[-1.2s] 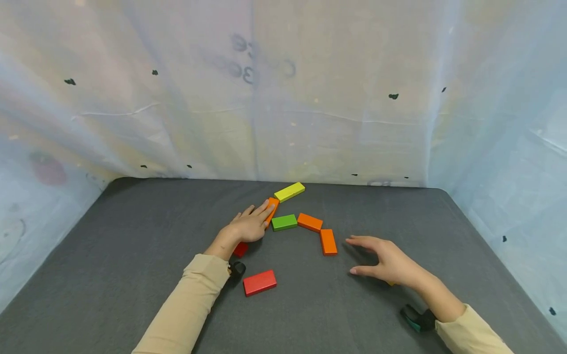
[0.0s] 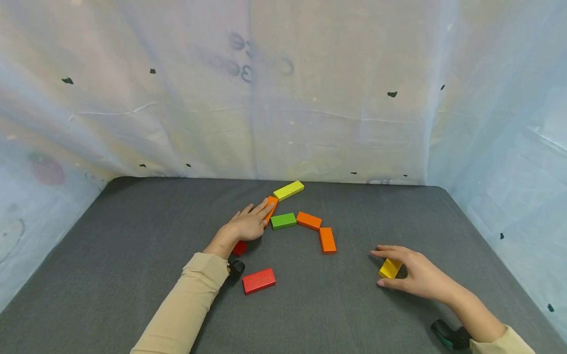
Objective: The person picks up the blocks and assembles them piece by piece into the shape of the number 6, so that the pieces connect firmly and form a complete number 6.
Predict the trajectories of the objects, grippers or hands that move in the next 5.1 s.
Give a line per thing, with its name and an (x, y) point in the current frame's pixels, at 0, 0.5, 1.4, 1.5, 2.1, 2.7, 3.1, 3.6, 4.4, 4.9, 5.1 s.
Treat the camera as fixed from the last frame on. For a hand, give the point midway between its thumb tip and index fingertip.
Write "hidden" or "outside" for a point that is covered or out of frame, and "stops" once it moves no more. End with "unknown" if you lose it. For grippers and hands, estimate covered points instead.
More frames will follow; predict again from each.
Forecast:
golden yellow block: (391, 268) (391, 268) (391, 269) (390, 269) (375, 267) (361, 265) (355, 264) (345, 265) (329, 268) (322, 269) (320, 269)
right hand: (372, 269) (377, 272) (384, 274) (382, 274) (368, 271) (356, 269) (348, 269) (339, 269) (323, 272) (316, 273) (315, 273)

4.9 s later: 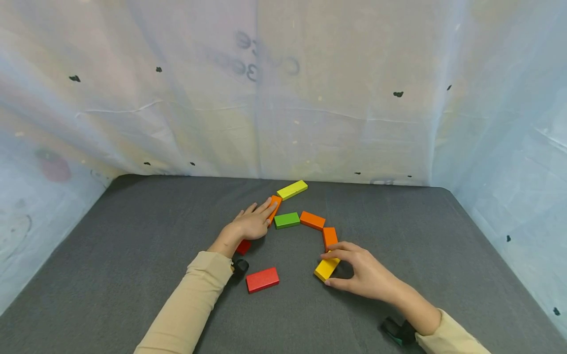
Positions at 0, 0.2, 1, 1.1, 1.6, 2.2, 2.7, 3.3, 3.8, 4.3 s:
right hand: (320, 273) (319, 273) (320, 270) (320, 270) (320, 268) (318, 267) (317, 262) (322, 247) stops

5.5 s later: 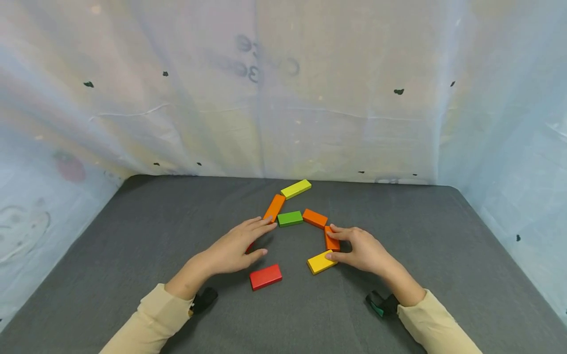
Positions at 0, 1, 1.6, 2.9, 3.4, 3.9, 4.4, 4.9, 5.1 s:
light red block: (266, 276) (266, 276) (269, 273) (283, 266) (287, 264) (292, 264) stops
left hand: (267, 240) (267, 278) (266, 276) (279, 265) (284, 264) (288, 263) (291, 265) (275, 252) (269, 251)

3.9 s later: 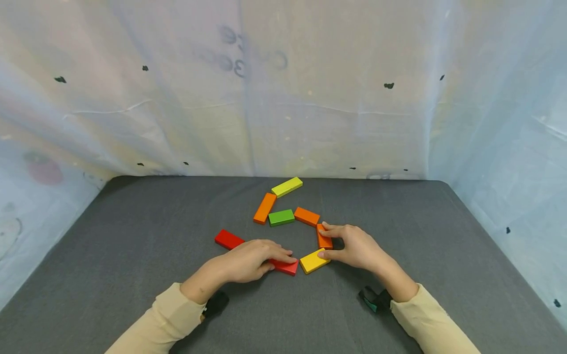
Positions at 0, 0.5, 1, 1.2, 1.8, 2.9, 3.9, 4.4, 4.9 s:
dark red block: (230, 241) (230, 241) (230, 241) (230, 241) (230, 241) (230, 241) (233, 237) (240, 236) (249, 238)
left hand: (280, 263) (283, 265) (266, 253) (259, 252) (235, 240) (232, 244) (233, 241) (241, 239) (250, 241)

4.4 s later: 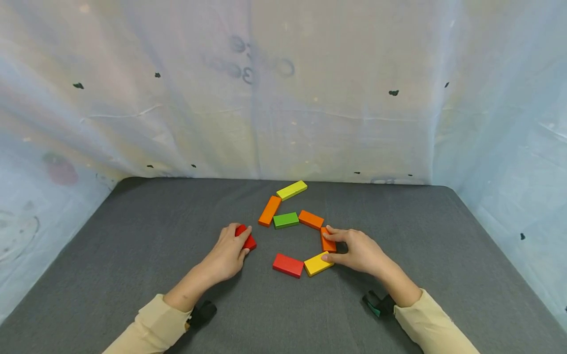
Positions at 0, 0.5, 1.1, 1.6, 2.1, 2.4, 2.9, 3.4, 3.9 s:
dark red block: (245, 237) (254, 240) (264, 240) stops
left hand: (246, 240) (255, 242) (263, 244) (261, 241) (261, 243) (262, 242) (264, 235) stops

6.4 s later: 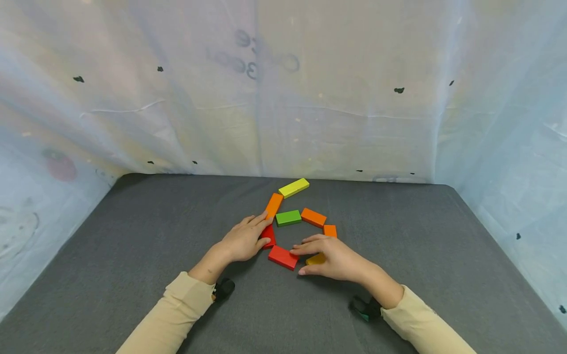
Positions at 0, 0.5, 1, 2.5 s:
right hand: (291, 264) (309, 264) (310, 265) unknown

